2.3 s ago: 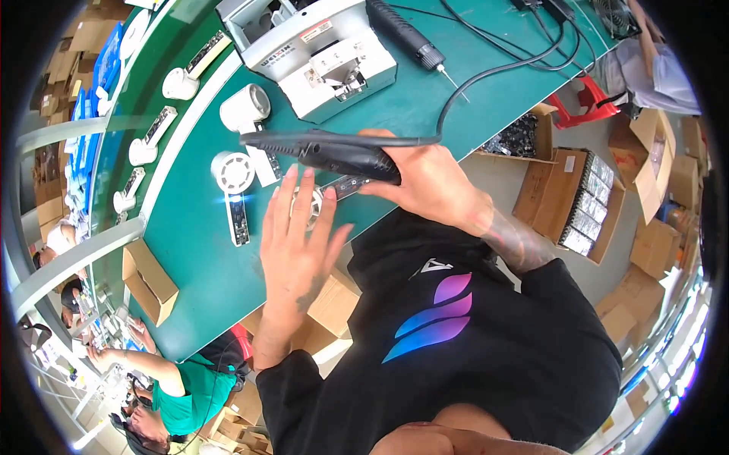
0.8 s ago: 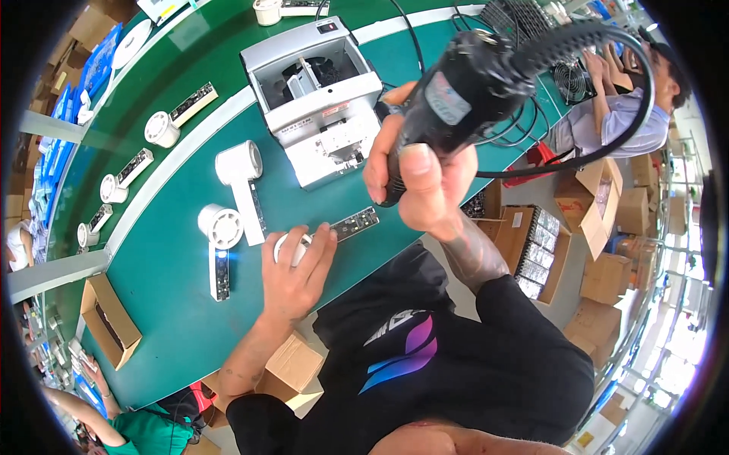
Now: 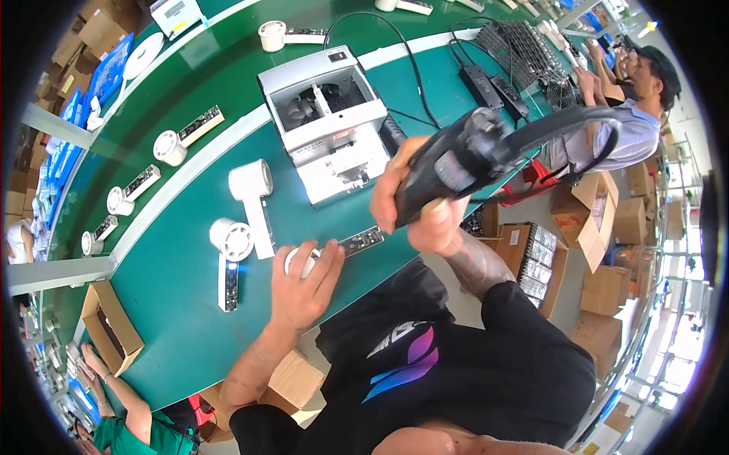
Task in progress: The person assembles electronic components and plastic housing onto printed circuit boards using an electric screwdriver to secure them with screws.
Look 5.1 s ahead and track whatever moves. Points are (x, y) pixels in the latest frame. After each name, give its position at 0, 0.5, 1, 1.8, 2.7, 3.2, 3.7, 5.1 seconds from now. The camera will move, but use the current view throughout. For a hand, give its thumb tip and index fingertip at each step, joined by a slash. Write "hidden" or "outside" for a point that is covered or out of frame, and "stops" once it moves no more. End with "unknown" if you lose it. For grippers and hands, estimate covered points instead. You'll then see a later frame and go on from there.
black corded electric screwdriver: (447, 171) (402, 108) (457, 166) (496, 149) (342, 166) (342, 161) (361, 107) (363, 278)
left hand: (330, 270)/(336, 252) (329, 271)/(335, 252) (327, 269)/(334, 252) (329, 262)/(340, 244) (332, 259)/(300, 227) (331, 259)/(298, 227) (330, 257)/(287, 229) (330, 269)/(324, 241)
right hand: (437, 221)/(400, 145) (363, 159)/(360, 101) (446, 208)/(405, 152) (456, 208)/(396, 117) (299, 234)/(291, 160) (335, 234)/(304, 160) (310, 173)/(315, 109) (317, 326)/(310, 267)

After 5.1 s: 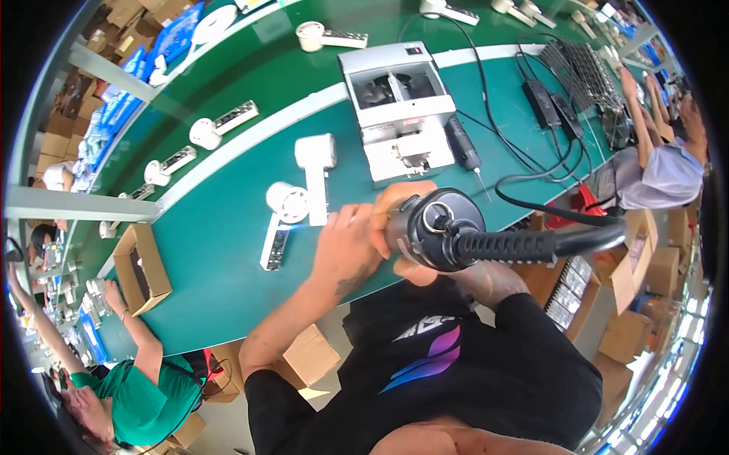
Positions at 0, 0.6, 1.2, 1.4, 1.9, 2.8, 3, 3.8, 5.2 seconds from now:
black corded electric screwdriver: (431, 230) (487, 193) (504, 190) (490, 176) (405, 248) (423, 225) (431, 222) (423, 240) (430, 232)
white handheld fan with exposed circuit board: hidden (291, 78) (291, 95) stops
white handheld fan with exposed circuit board: (325, 38) (325, 38) (305, 39) (297, 159) (369, 243) (390, 249) (395, 248) (384, 242) (383, 244)
left hand: (382, 249)/(381, 220) (292, 86)/(285, 76) (278, 66)/(279, 40) (269, 192)/(265, 152) (385, 266)/(383, 236) (399, 253)/(384, 236) (395, 246)/(385, 235) (397, 259)/(398, 240) (406, 271)/(398, 255)
right hand: (380, 270)/(379, 218) (514, 183)/(475, 180) (500, 181)/(492, 174) (473, 178)/(478, 164) (428, 251)/(412, 226) (443, 239)/(429, 204) (448, 237)/(437, 204) (444, 247)/(429, 215) (450, 237)/(436, 209)

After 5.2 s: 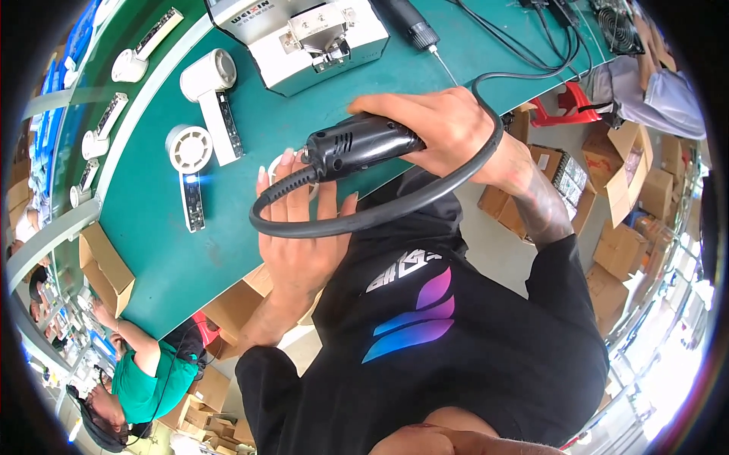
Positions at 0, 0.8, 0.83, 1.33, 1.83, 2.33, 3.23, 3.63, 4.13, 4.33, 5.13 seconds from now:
black corded electric screwdriver: (362, 143) (347, 168) (349, 170) (321, 161) (397, 113) hidden hidden outside outside outside outside
white handheld fan with exposed circuit board: (298, 173) hidden hidden hidden (343, 158) (312, 133) stops
left hand: (345, 197)/(327, 180) (336, 183)/(331, 155) (336, 183)/(330, 153) (327, 177)/(316, 146) (334, 174)/(343, 152) (313, 150)/(312, 128) (319, 148)/(315, 125) (318, 148)/(313, 125) (318, 147)/(315, 125) (319, 146)/(316, 124) (319, 146)/(327, 124)
right hand: (396, 146)/(363, 110) (386, 155)/(348, 128) (387, 155)/(350, 128) (362, 169)/(346, 140) (392, 158)/(402, 108) unknown

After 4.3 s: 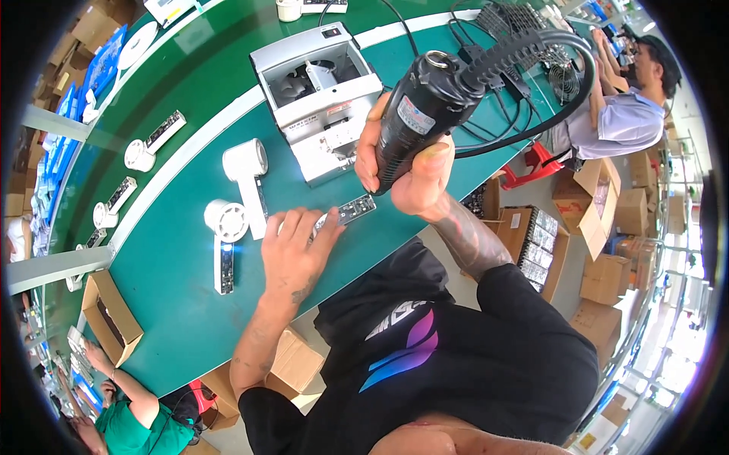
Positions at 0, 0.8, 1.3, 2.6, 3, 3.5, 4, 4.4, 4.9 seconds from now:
black corded electric screwdriver: (418, 116) (414, 109) (437, 151) (355, 120) (364, 117) (351, 148) (399, 41) (395, 109) (395, 158)
white handheld fan with exposed circuit board: (328, 220) (330, 224) (334, 222) (335, 228) (341, 226) (349, 228) (362, 213) (356, 220) (357, 228)
left hand: (335, 230)/(336, 212) (337, 230)/(344, 213) (338, 229)/(345, 214) (343, 231)/(323, 200) (346, 231)/(328, 203) (350, 226)/(343, 198) (350, 223)/(344, 176) (355, 223)/(345, 205) (361, 225)/(353, 201)
right hand: (441, 156)/(370, 113) (451, 143)/(362, 95) (469, 198)/(381, 136) (387, 148)/(304, 107) (394, 150)/(312, 116) (368, 179)/(320, 144) (442, 59)/(354, 44) (461, 135)/(336, 120) (416, 195)/(346, 161)

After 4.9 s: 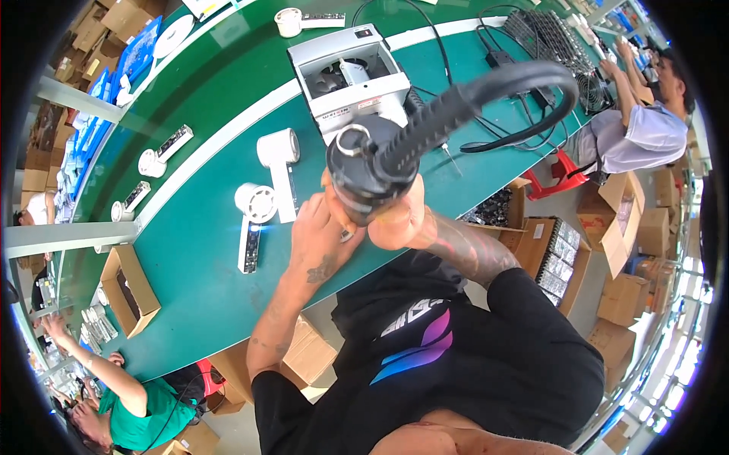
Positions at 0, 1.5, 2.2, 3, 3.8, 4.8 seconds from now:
black corded electric screwdriver: (368, 171) (490, 152) (438, 78) (461, 114) (405, 36) (481, 140)
white handheld fan with exposed circuit board: (346, 233) (216, 107) stops
white handheld fan with exposed circuit board: (303, 22) (255, 12) (357, 210) (362, 208) stops
left hand: (361, 227)/(352, 204) (245, 24)/(233, 12) (360, 224)/(382, 198) stops
right hand: (377, 211)/(328, 171) (514, 131)/(473, 121) (464, 101)/(394, 66) (487, 147)/(417, 103) (439, 66)/(376, 39) (508, 174)/(431, 124)

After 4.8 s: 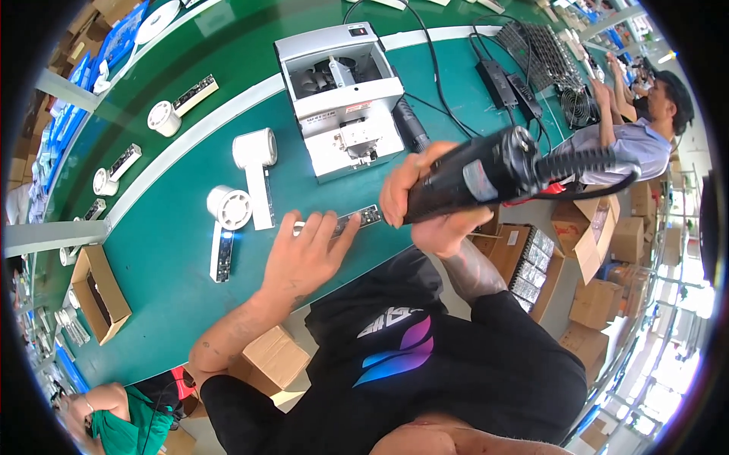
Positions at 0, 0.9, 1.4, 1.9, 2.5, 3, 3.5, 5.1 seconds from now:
black corded electric screwdriver: (469, 179) (404, 87) (370, 138) (391, 154) (429, 85) (393, 139) (423, 200) (483, 173)
white handheld fan with exposed circuit board: (331, 224) (334, 226) (329, 232) (329, 232) (340, 225) (337, 230) (319, 223) (220, 87)
left hand: (331, 241)/(352, 216) (317, 260)/(305, 209) (320, 259)/(307, 213) (321, 260)/(310, 216) (324, 257)/(313, 211) (331, 255)/(323, 207) (333, 255)/(329, 218) (233, 4)/outside
right hand: (496, 227)/(412, 149) (446, 137)/(355, 75) (407, 190)/(315, 131) (447, 228)/(332, 142) (470, 111)/(373, 74) (439, 182)/(338, 143) (451, 202)/(359, 195) (501, 149)/(486, 143)

